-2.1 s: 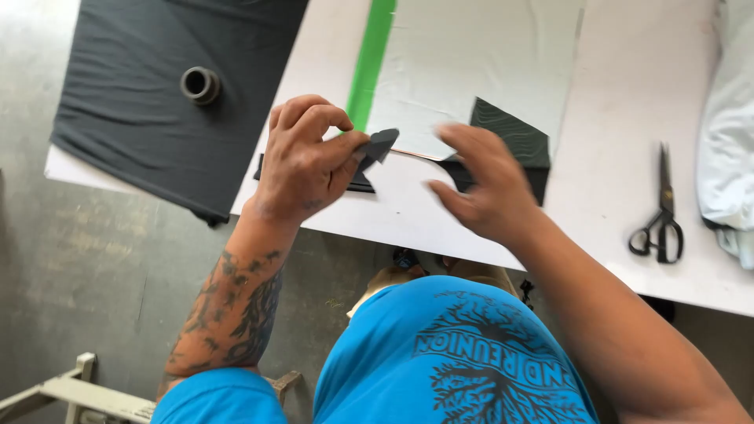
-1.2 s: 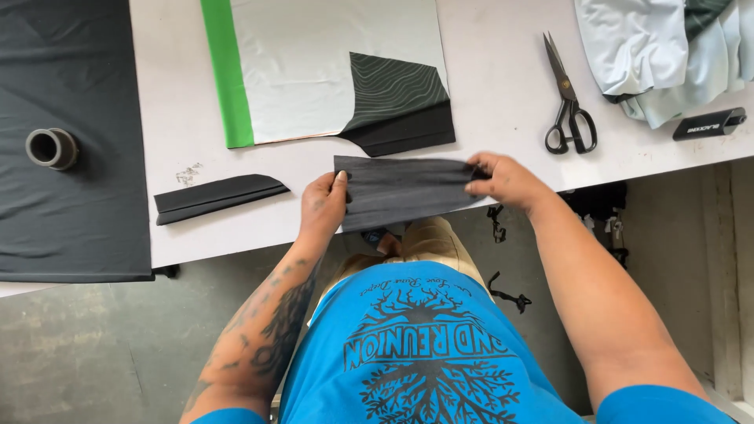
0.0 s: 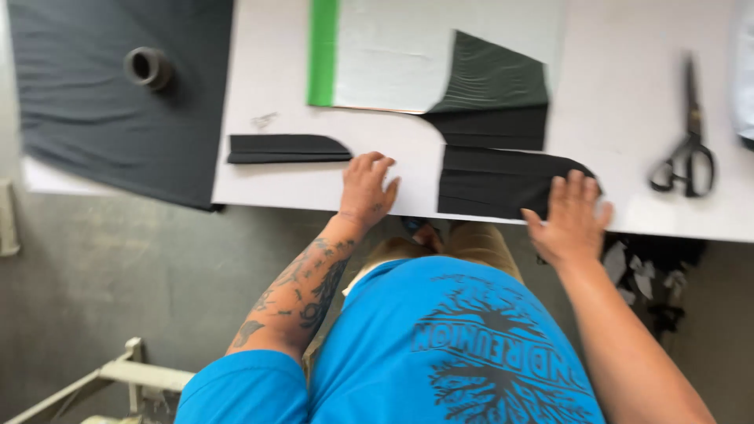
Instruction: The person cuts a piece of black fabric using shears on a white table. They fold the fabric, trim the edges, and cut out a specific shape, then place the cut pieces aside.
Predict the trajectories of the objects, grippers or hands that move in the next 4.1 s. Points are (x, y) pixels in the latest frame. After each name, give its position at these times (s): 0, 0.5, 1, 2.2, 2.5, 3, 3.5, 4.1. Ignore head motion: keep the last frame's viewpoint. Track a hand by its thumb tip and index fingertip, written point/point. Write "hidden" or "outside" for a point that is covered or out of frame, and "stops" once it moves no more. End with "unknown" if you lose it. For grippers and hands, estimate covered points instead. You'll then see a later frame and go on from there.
black fabric piece with rounded tip: (287, 147) (267, 147) (276, 137) (320, 234) hidden (514, 209) (520, 172) (518, 174)
left hand: (395, 180)/(392, 161) (235, 143)/(225, 162) (219, 134)/(214, 138) (342, 114)/(351, 111) (377, 130)/(380, 131) (421, 209)/(423, 212) (443, 180)/(427, 158) (431, 191)/(438, 174)
right hand: (529, 212)/(560, 178) (566, 243)/(600, 216) (578, 250)/(610, 229) (410, 150)/(422, 71) (436, 205)/(450, 219) (554, 243)/(553, 238) (561, 186)/(558, 191) (565, 185)/(562, 195)

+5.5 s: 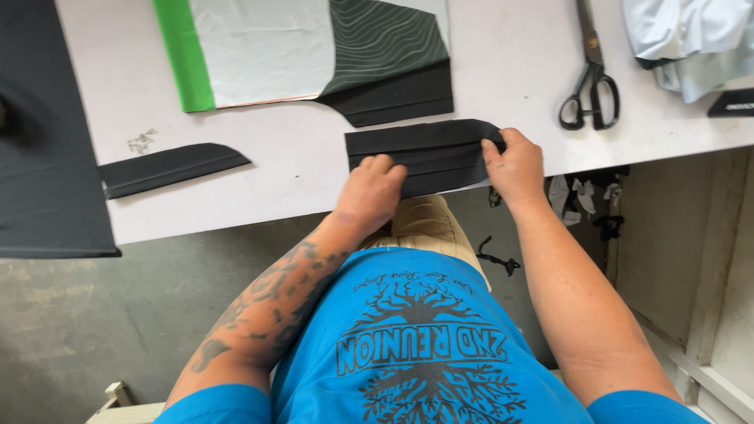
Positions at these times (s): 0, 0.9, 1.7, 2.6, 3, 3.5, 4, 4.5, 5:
black fabric piece with rounded tip: (429, 163) (430, 160) (495, 105) (521, 78) (521, 78) (521, 88) (524, 85) (525, 78) (528, 66)
black-handled shears: (591, 65) (591, 65) (588, 57) (523, 241) (485, 218) (478, 199) (481, 189) (486, 166) (492, 145)
left hand: (393, 184)/(397, 178) (384, 192)/(380, 161) (518, 149)/(511, 120) (445, 155)/(451, 142) (462, 170)/(471, 152) (471, 154)/(476, 151) stops
right hand: (489, 144)/(495, 147) (489, 141)/(494, 144) (582, 105)/(597, 101) (521, 278)/(526, 245) (479, 251)/(488, 223) (469, 235)/(480, 210) (471, 229)/(482, 204) (475, 205)/(485, 182) (484, 178)/(491, 160)

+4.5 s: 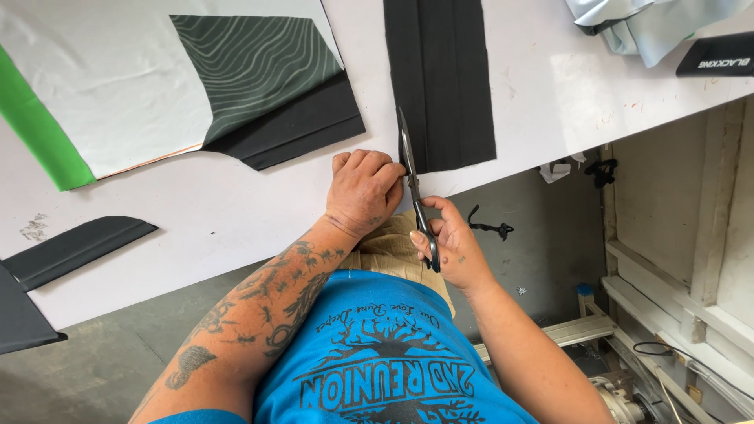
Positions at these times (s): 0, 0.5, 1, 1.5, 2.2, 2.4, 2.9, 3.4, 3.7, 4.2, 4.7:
black fabric piece with rounded tip: (441, 77) (440, 62) (440, 62) (440, 62) (440, 62) (441, 61) (345, 186) (325, 206) (315, 205) (327, 203) (326, 181)
black-handled shears: (415, 188) (413, 168) (411, 152) (408, 133) (520, 109) (588, 148) (524, 92) (515, 71) stops
white fabric panel with green band: (171, 80) (171, 80) (171, 80) (171, 80) (171, 80) (171, 80) (171, 80) (171, 80) (152, 104) (135, 113) (110, 110)
thin black fabric strip: hidden hidden (398, 141) (393, 123) (481, 304) hidden hidden hidden hidden hidden hidden
left hand: (397, 176)/(397, 176) (399, 177)/(397, 175) (399, 177)/(394, 177) (402, 177)/(394, 175) (484, 274)/(493, 253) (488, 187)/(485, 125) (321, 258)/(313, 224) (341, 261)/(333, 222) (342, 260)/(331, 216) (343, 249)/(328, 203) (346, 226)/(330, 181)
right hand: (409, 236)/(421, 203) (410, 210)/(419, 182) (409, 192)/(419, 169) (407, 175)/(417, 156) (501, 180)/(520, 138) (560, 211)/(580, 180) (502, 139)/(541, 106) (389, 133)/(391, 105) (334, 151)/(329, 139) (318, 132)/(329, 127) (322, 132)/(328, 123)

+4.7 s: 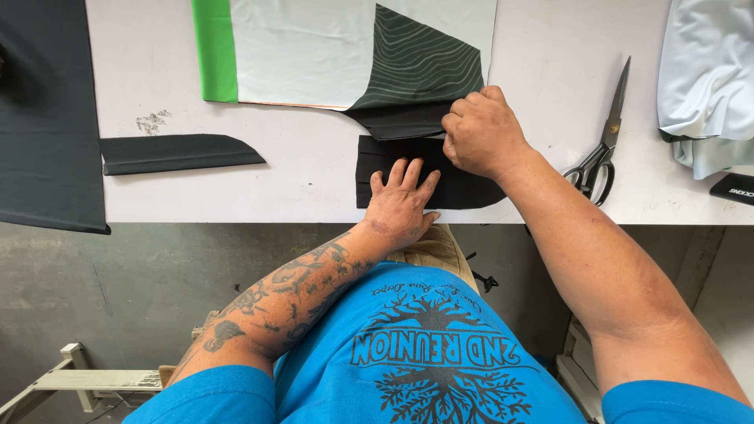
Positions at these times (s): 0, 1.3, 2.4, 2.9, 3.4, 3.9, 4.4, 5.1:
black fabric piece with rounded tip: (431, 174) (448, 181) (443, 180) (444, 181) (442, 179) (450, 184) stops
white fabric panel with green band: (342, 54) (387, 10) (387, 10) (387, 10) (387, 10) (387, 10) (358, 5) (395, 47)
left hand: (436, 216)/(435, 175) (377, 205)/(375, 162) (376, 205)/(373, 159) (374, 204)/(374, 158) (374, 203)/(373, 159) (370, 162)/(359, 129) (383, 32)/(387, 38) (403, 177)/(402, 171)
right hand: (449, 134)/(455, 129) (515, 163)/(537, 146) (513, 165)/(534, 147) (514, 162)/(534, 147) (517, 160)/(534, 147) (516, 171)/(536, 151) (545, 268)/(567, 254) (469, 221)/(482, 209)

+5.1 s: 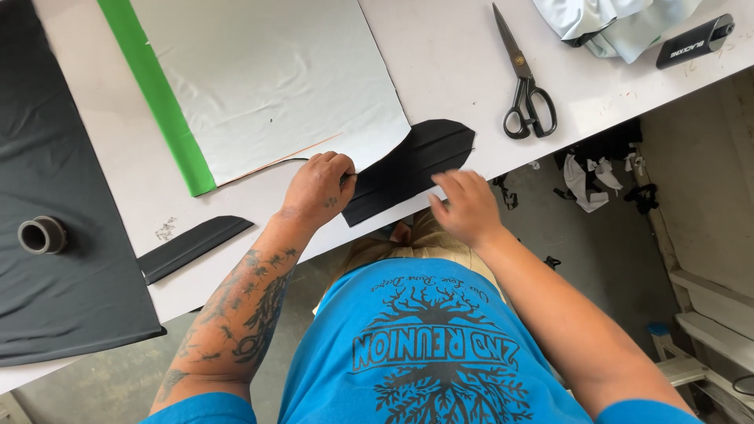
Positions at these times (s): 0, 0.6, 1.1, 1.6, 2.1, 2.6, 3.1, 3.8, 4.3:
black-handled shears: (524, 80) (524, 80) (524, 80) (524, 80) (524, 80) (524, 80) (493, 122) (334, 276) (339, 246)
white fabric panel with green band: (262, 82) (267, 94) (264, 94) (272, 105) (253, 81) stops
left hand: (350, 181)/(347, 177) (362, 199)/(359, 195) (365, 202)/(363, 197) (353, 206)/(355, 196) (346, 227)/(354, 189) (344, 222)/(357, 186) (340, 222)/(350, 190) (333, 212)/(348, 186) (332, 210)/(348, 185)
right hand: (429, 194)/(434, 179) (422, 173)/(424, 159) (386, 195)/(389, 157) (387, 188)/(394, 152) (388, 186)/(396, 151) (455, 138)/(457, 115) (471, 139)/(500, 114) (312, 303)/(336, 283) (314, 269)/(338, 256)

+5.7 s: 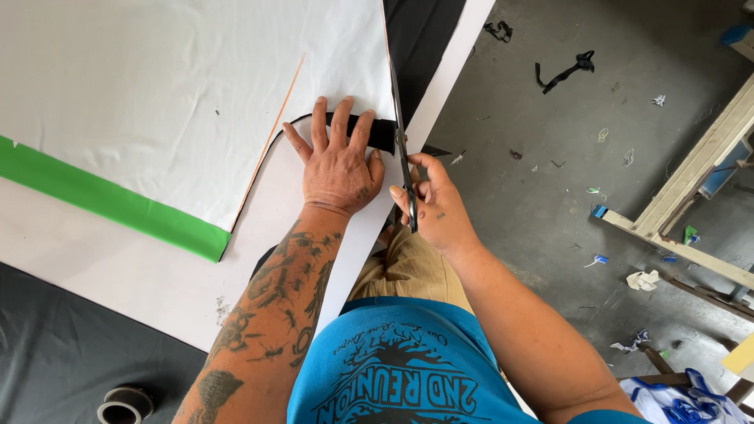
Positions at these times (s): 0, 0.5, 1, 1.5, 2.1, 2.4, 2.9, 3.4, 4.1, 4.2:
black-handled shears: (403, 151) (401, 139) (398, 115) (396, 95) (394, 77) (395, 69) (405, 76) (451, 24) (455, 12) (458, 0)
right hand: (392, 190)/(407, 161) (391, 179)/(407, 153) (384, 155)/(403, 131) (383, 134)/(402, 111) (379, 115)/(397, 97) (379, 107)/(396, 85) (396, 112)/(410, 96) (477, 63)/(468, 31) (490, 52)/(477, 12) (498, 40)/(483, 9)

